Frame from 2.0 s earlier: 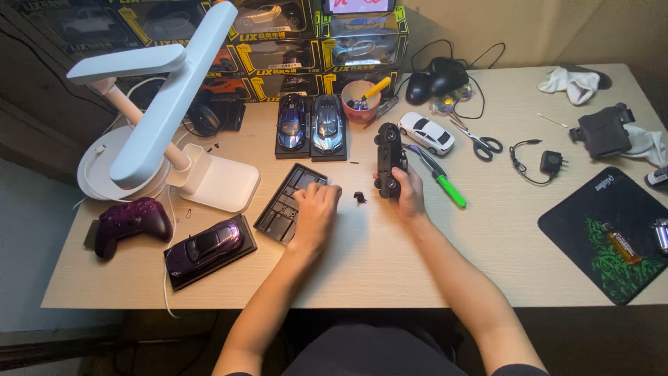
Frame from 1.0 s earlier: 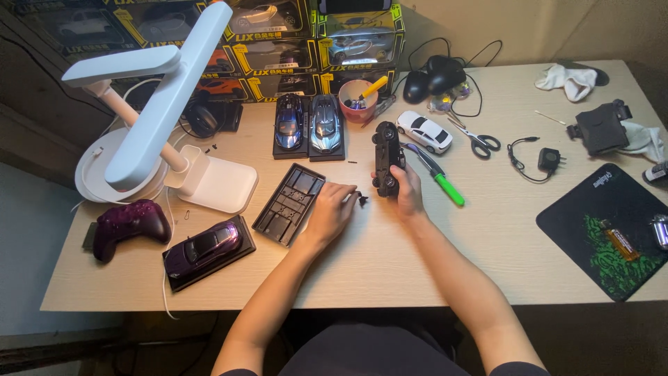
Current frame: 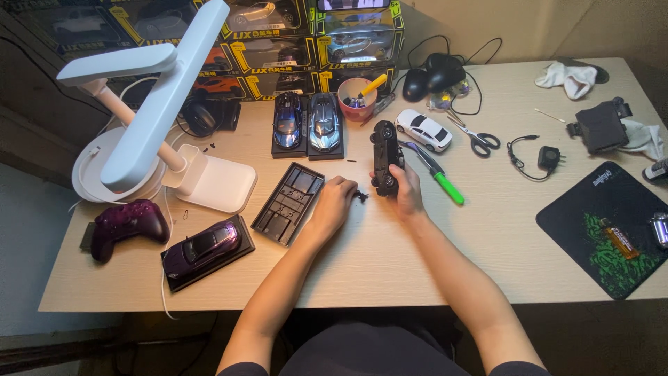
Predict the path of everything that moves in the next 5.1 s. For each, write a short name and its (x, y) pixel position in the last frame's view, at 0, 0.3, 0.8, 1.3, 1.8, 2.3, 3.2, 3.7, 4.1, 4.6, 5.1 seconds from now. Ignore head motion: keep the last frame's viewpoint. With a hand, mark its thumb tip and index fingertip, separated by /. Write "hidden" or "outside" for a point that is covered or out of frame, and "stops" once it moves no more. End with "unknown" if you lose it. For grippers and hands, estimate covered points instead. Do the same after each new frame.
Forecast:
left hand: (355, 188)/(357, 189) (357, 193)/(359, 194) (351, 205)/(354, 196) (350, 196)/(352, 194) (345, 192)/(344, 193) (343, 190)/(343, 193) (343, 194)/(342, 193) (345, 197)/(346, 194) (345, 197)/(349, 191) (345, 192)/(345, 189) (346, 190)/(340, 191)

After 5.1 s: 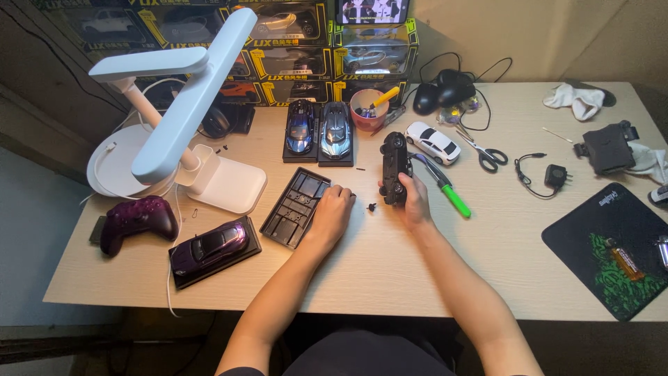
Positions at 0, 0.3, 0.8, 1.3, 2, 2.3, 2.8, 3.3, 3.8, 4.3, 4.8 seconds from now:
left hand: (353, 198)/(348, 198) (353, 198)/(348, 197) (355, 197)/(349, 198) (355, 198)/(345, 199) (355, 196)/(349, 193) (356, 195)/(353, 192) (361, 193)/(362, 190) (364, 199)/(366, 191) (363, 196)/(361, 187) (365, 197)/(361, 188) (359, 188)/(356, 181)

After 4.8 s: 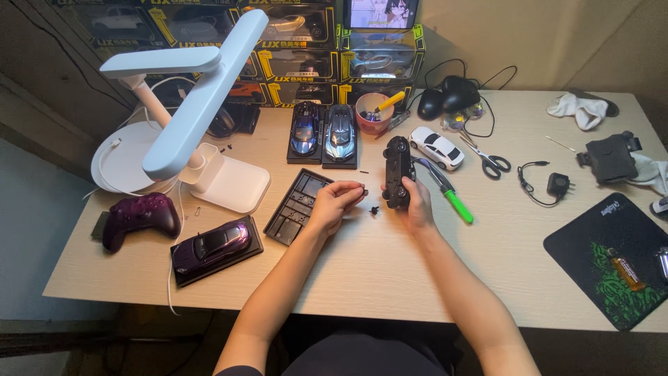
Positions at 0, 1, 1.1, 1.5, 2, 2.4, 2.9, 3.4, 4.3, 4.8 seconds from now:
left hand: (363, 190)/(359, 184) (357, 186)/(351, 176) (357, 187)/(351, 178) (362, 193)/(358, 180) (352, 191)/(350, 176) (373, 206)/(374, 188) (372, 202)/(372, 197) (378, 201)/(380, 200) (367, 195)/(366, 196) (372, 201)/(372, 200)
right hand: (404, 176)/(397, 178) (404, 176)/(397, 177) (404, 175)/(397, 176) (393, 179)/(397, 179) (392, 197)/(410, 173) (372, 210)/(372, 190) (374, 206)/(371, 197) (374, 205)/(370, 198) (380, 200)/(379, 192) (376, 203)/(375, 195)

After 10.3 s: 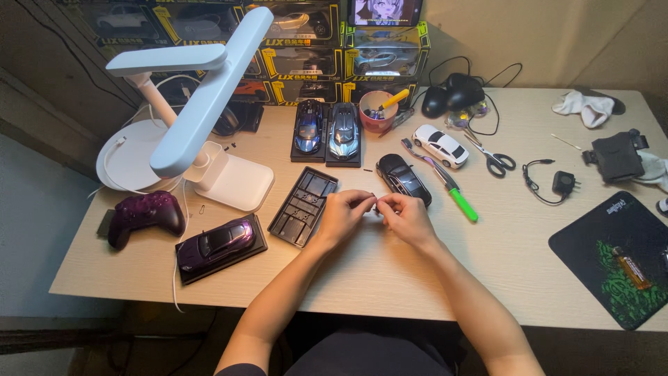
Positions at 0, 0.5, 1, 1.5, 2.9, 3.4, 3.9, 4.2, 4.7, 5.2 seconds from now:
black toy car: (404, 180) (404, 180) (404, 180) (404, 180) (398, 179) (400, 176) (388, 180) (383, 184) stops
black plastic display base: (303, 207) (303, 207) (303, 207) (303, 207) (301, 206) (310, 196) (357, 191) stops
left hand: (375, 199)/(377, 197) (374, 199)/(375, 195) (375, 200)/(376, 199) (362, 201)/(363, 201) (361, 202)/(351, 184) (330, 202)/(300, 174) (352, 186)/(343, 160) (368, 204)/(342, 159) stops
right hand: (379, 204)/(378, 204) (381, 204)/(377, 203) (380, 204)/(377, 205) (386, 198)/(385, 196) (393, 196)/(412, 170) (396, 192)/(415, 163) (401, 192)/(405, 167) (392, 198)/(397, 173) stops

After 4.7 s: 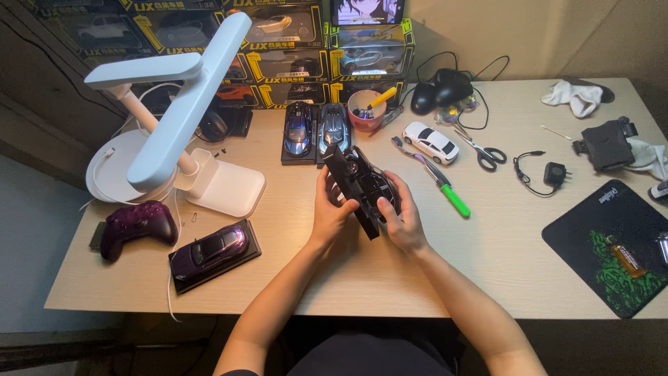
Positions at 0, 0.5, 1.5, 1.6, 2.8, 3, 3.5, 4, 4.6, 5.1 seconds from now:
black toy car: (373, 185) (371, 186) (371, 186) (369, 186) (362, 193) (386, 204) hidden hidden hidden hidden
black plastic display base: (351, 191) (351, 191) (350, 192) (350, 191) (340, 195) (361, 198) (371, 198) (341, 205) (302, 182) (306, 184)
left hand: (360, 205)/(328, 162) (361, 203)/(328, 163) (365, 200)/(337, 161) (365, 200)/(343, 164) (357, 206)/(335, 166) (390, 223)/(354, 170) (355, 193)/(330, 163) (327, 203)/(354, 194) (281, 178)/(307, 171) (283, 178)/(309, 170)
right hand: (382, 199)/(387, 173) (382, 199)/(386, 174) (380, 200)/(385, 174) (379, 200)/(384, 174) (373, 224)/(367, 186) (366, 245)/(376, 181) (377, 225)/(380, 181) (352, 224)/(343, 190) (361, 196)/(359, 187) (354, 197)/(352, 197)

